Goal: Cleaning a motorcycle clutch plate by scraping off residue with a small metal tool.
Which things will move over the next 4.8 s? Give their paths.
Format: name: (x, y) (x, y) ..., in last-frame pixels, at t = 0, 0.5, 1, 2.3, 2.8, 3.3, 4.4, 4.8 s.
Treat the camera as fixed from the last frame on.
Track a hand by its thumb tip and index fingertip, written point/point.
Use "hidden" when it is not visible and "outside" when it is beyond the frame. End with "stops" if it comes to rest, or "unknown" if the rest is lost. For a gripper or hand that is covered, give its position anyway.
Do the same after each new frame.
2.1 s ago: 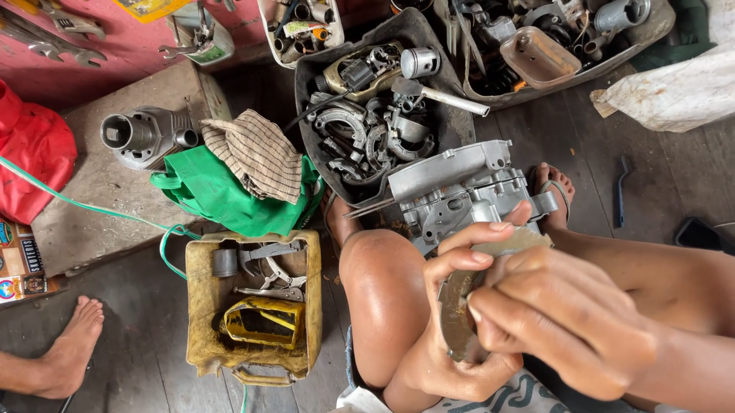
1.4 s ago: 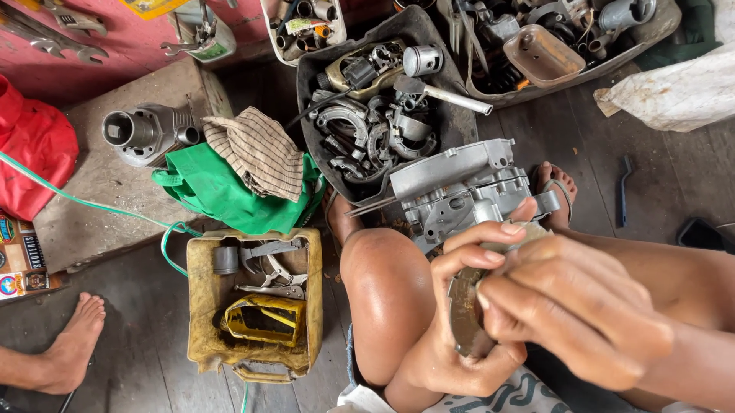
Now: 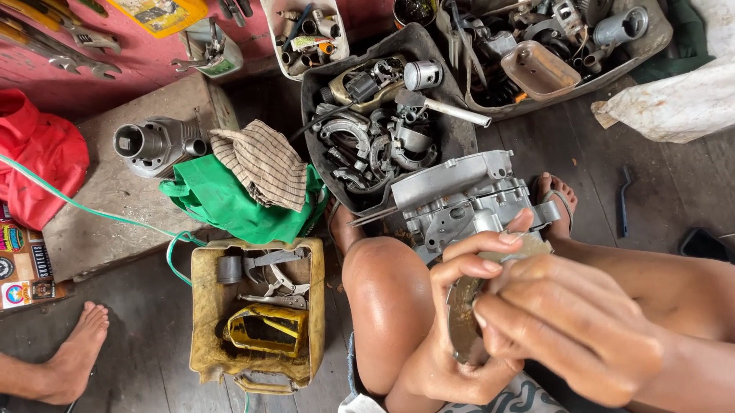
ring-shaped metal clutch plate: (500, 298) (498, 300) (501, 302) (507, 314) (511, 334) (498, 322) (479, 277) (474, 278)
left hand: (518, 350)/(493, 266) (518, 352)/(492, 271) (520, 351)/(494, 273) (517, 354)/(486, 270) (526, 383)/(495, 295) (508, 357)/(480, 283) (428, 277)/(460, 217) (424, 285)/(454, 226)
right hand: (474, 312)/(478, 307) (477, 333)/(480, 328) (478, 318)/(489, 309) (509, 342)/(500, 312) (696, 218)/(690, 204) (625, 282)/(602, 235) (482, 288)/(469, 276) (489, 294)/(466, 280)

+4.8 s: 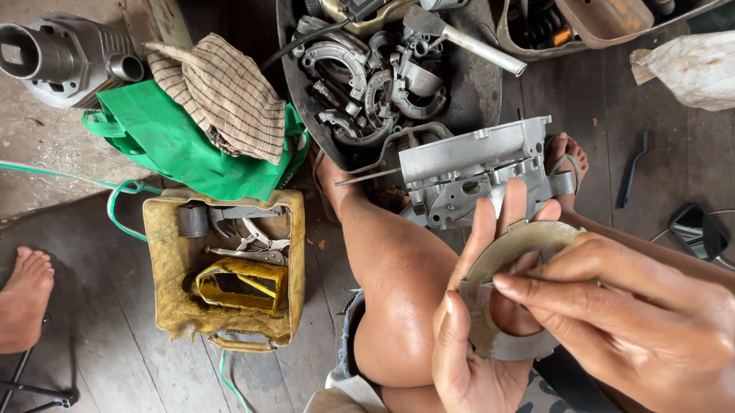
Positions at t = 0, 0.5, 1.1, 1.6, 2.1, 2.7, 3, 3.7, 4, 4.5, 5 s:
small metal scraper blade: (489, 285) (484, 290) (485, 281) (481, 285) (481, 279) (481, 285) (486, 300) (485, 303) (487, 297) (492, 287) (488, 299)
left hand: (456, 296)/(495, 212) (447, 300)/(481, 214) (450, 293)/(485, 209) (451, 292)/(490, 207) (442, 297)/(499, 205) (432, 295)/(491, 208) (443, 296)/(497, 216) (503, 347)/(496, 217) (508, 342)/(501, 215) (510, 338)/(507, 218) (509, 333)/(510, 218)
right hand: (528, 299)/(505, 284) (520, 300)/(499, 287) (514, 292)/(504, 280) (507, 298)/(499, 285) (518, 305)/(502, 278) (505, 315)/(496, 292) (501, 332)/(507, 311) (500, 331)/(504, 312) (501, 322)/(507, 310) (504, 322)/(508, 304) (502, 329)/(505, 313)

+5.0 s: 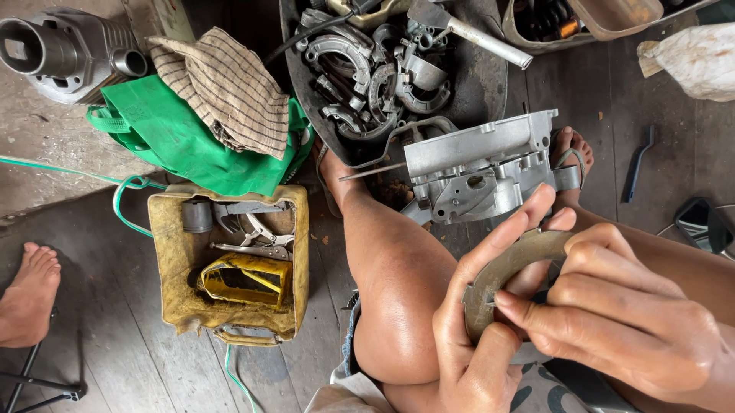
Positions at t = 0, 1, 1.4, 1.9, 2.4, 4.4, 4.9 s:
ring-shaped metal clutch plate: (527, 297) (530, 298) (530, 301) (532, 301) (532, 300) hidden (535, 319)
small metal scraper blade: (491, 303) (495, 289) (489, 305) (494, 285) (495, 282) hidden (616, 296)
left hand: (512, 338)/(516, 222) (522, 312)/(525, 222) (524, 316)/(525, 225) (519, 335)/(536, 227) (524, 325)/(531, 226) unknown
right hand: (505, 333)/(509, 317) (517, 329)/(518, 309) (504, 325)/(508, 319) (511, 325)/(514, 309) (503, 315)/(512, 313) unknown

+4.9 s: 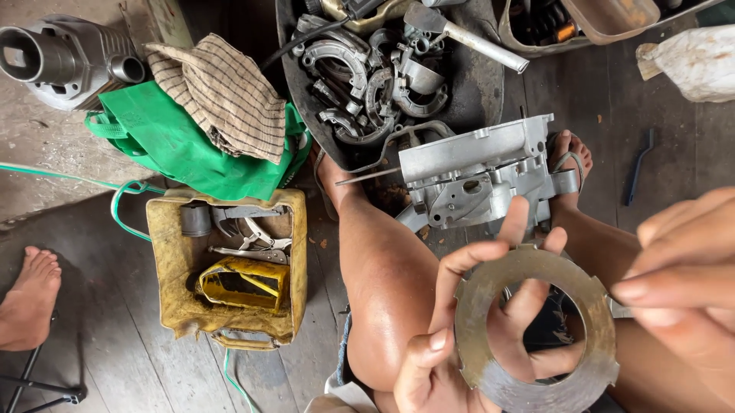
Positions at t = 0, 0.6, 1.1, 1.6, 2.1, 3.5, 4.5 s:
ring-shaped metal clutch plate: (535, 330) (528, 327) (548, 369) (554, 357) (557, 342) (577, 335) (563, 346)
small metal scraper blade: (620, 310) (494, 355) (672, 409) outside outside (543, 353) (529, 366)
left hand: (450, 324)/(494, 248) (431, 358)/(487, 235) outside/(528, 269) outside/(519, 246) outside/(551, 276) (535, 399)/(561, 251) (542, 402)/(540, 270)
right hand: (648, 312)/(637, 300) (519, 386)/(508, 358) (677, 410)/(669, 383) outside/(731, 407) outside (557, 372)/(561, 351) outside/(561, 387)

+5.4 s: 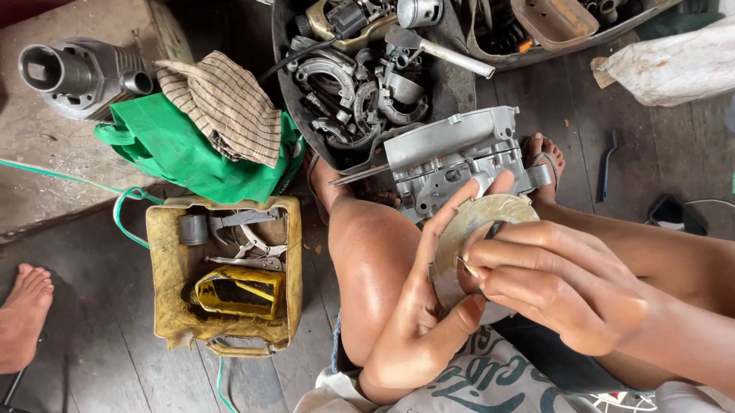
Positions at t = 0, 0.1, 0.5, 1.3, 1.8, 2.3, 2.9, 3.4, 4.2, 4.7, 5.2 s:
ring-shaped metal clutch plate: (487, 259) (482, 266) (483, 273) (490, 271) (490, 269) (487, 264) (496, 268) (493, 265) (499, 267) stops
small metal scraper blade: (467, 266) (461, 279) (462, 276) (469, 269) (466, 279) (467, 261) (466, 284) (476, 261) (470, 289) (478, 267) (471, 293)
left hand: (482, 305)/(471, 190) (478, 313)/(468, 191) (479, 317)/(478, 203) (479, 316)/(477, 210) (480, 316)/(477, 207) (480, 308)/(477, 205) (489, 307)/(481, 207) (486, 310)/(490, 198) (491, 311)/(487, 206) (491, 308)/(491, 205) (499, 308)/(493, 206)
right hand: (477, 295)/(489, 278) (478, 305)/(486, 286) (481, 311)/(488, 288) (488, 309)/(498, 286) (493, 322)/(490, 293) (475, 291)/(489, 273) (493, 326)/(490, 294) (505, 302)/(498, 276) (504, 335)/(493, 301) (503, 316)/(500, 287) (506, 334)/(494, 305)

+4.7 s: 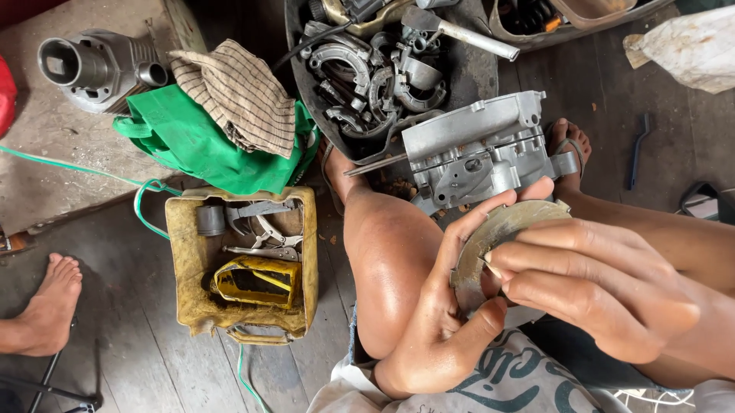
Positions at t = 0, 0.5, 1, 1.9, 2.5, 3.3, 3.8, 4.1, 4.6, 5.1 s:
small metal scraper blade: (489, 265) (481, 291) (490, 260) (482, 267) (481, 258) (479, 278) (472, 289) (476, 286) (477, 283) (477, 276)
right hand: (514, 316)/(513, 286) (518, 334)/(505, 304) (514, 309)/(512, 280) (502, 307)/(508, 284) (491, 294)/(503, 273) (496, 308)/(502, 287) (501, 321)/(500, 294) (507, 328)/(497, 297) (503, 319)/(505, 288) (496, 311)/(502, 283)

